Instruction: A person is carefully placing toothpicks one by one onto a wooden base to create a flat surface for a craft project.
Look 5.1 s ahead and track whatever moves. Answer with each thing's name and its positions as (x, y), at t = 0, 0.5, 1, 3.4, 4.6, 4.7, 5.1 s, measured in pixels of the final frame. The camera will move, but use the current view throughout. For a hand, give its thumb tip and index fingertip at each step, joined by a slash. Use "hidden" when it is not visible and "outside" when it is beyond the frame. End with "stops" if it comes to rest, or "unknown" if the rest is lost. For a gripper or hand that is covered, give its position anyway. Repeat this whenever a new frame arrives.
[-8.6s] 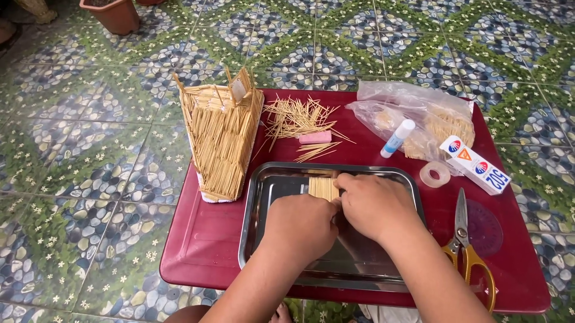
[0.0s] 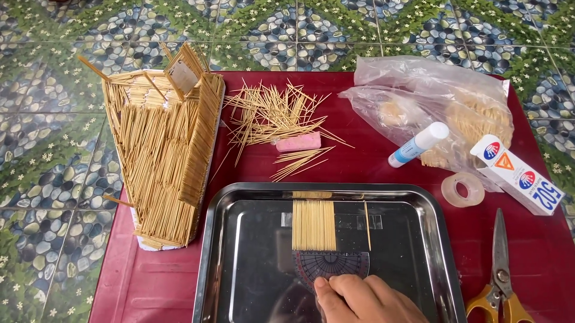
translucent purple protractor: (332, 266) (331, 264) (331, 262) outside stops
right hand: (321, 290)/(325, 291) (322, 290)/(323, 285) (322, 298)/(323, 283) (505, 198)/(493, 198) (440, 208)/(429, 204) (445, 211)/(432, 209) (450, 214)/(435, 215)

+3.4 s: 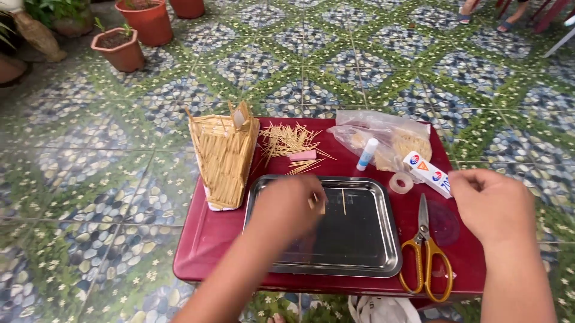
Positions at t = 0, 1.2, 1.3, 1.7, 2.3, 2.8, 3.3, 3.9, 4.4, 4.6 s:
wooden toothpick: hidden hidden hidden hidden (304, 237) (329, 253) (334, 240) (338, 244) (352, 244) (354, 241)
wooden toothpick: hidden hidden hidden hidden hidden hidden hidden hidden (320, 233) (306, 223)
left hand: (319, 205)/(322, 209) (277, 170)/(273, 175) (280, 174)/(276, 173) (283, 168)/(276, 166) (310, 223)/(306, 229) (333, 246)/(329, 250) (334, 245)/(330, 252) (347, 262)/(341, 231) (330, 240)/(333, 234) (315, 235)/(315, 231)
right hand: (455, 179)/(449, 182) (403, 181)/(397, 180) (406, 183)/(398, 183) (410, 185)/(400, 187) (310, 278)/(326, 182) (322, 279)/(331, 208) (338, 240)/(333, 233) (341, 241)/(339, 250) (359, 226)/(359, 233) (364, 223)/(362, 228)

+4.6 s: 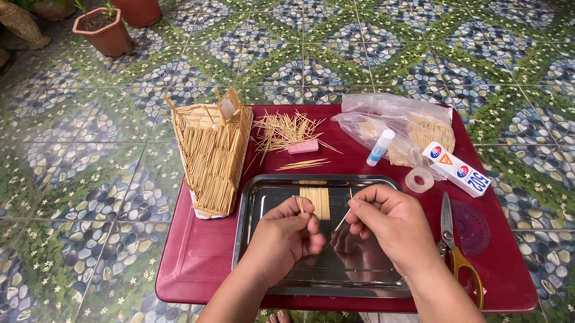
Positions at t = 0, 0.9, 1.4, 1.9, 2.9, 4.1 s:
wooden toothpick: (343, 220) (340, 211) (335, 211) (327, 220) (339, 216) hidden
wooden toothpick: (302, 207) (300, 219) (296, 218) (293, 217) (306, 224) (291, 218)
left hand: (310, 218)/(310, 213) (328, 219)/(321, 230) (326, 219)/(318, 229) (322, 213)/(319, 222) (335, 231)/(333, 237) (321, 217)/(316, 225)
right hand: (351, 204)/(350, 208) (335, 215)/(333, 219) (339, 212)/(339, 216) (332, 220)/(334, 225) (352, 202)/(349, 204) (346, 234)/(328, 218)

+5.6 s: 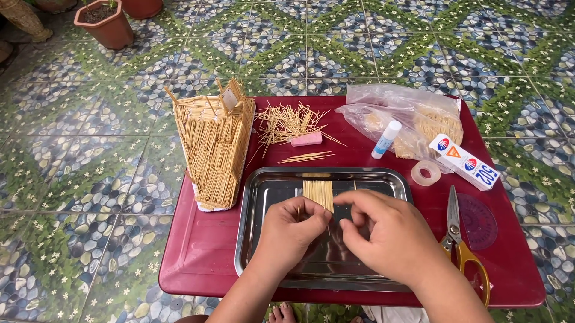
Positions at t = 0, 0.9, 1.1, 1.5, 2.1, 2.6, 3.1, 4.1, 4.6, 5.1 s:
wooden toothpick: hidden (324, 220) (324, 220) (324, 220) (328, 221) (327, 221) (328, 210) (347, 184) (338, 186) (333, 199)
left hand: (328, 214)/(325, 222) (329, 211)/(327, 218) (327, 209)/(329, 219) (328, 207)/(328, 217) (330, 211)/(331, 218) (328, 208)/(329, 215) (321, 198)/(319, 202) (318, 191)/(322, 181) (322, 206)/(331, 192) (322, 209)/(333, 191)
right hand: (347, 228)/(334, 205) (357, 213)/(339, 188) (355, 215)/(339, 184) (327, 248)/(327, 188) (332, 243)/(329, 194) (329, 240)/(329, 190) (329, 214)/(331, 208) (362, 189)/(362, 193) (350, 194)/(355, 206) (342, 206)/(341, 206)

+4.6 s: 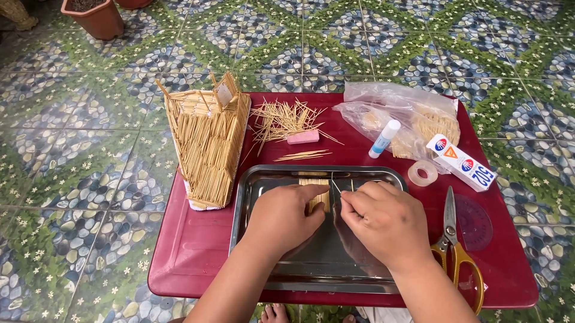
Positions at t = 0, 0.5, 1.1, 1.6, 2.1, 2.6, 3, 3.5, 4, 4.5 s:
wooden toothpick: (336, 187) (330, 199) hidden hidden hidden hidden hidden hidden hidden hidden
right hand: (348, 195)/(352, 207) (339, 207)/(338, 207) (336, 212)/(343, 218) (335, 212)/(340, 216) (335, 213)/(338, 212) (340, 215)/(335, 208) (342, 223)/(336, 215) (343, 227)/(342, 219) stops

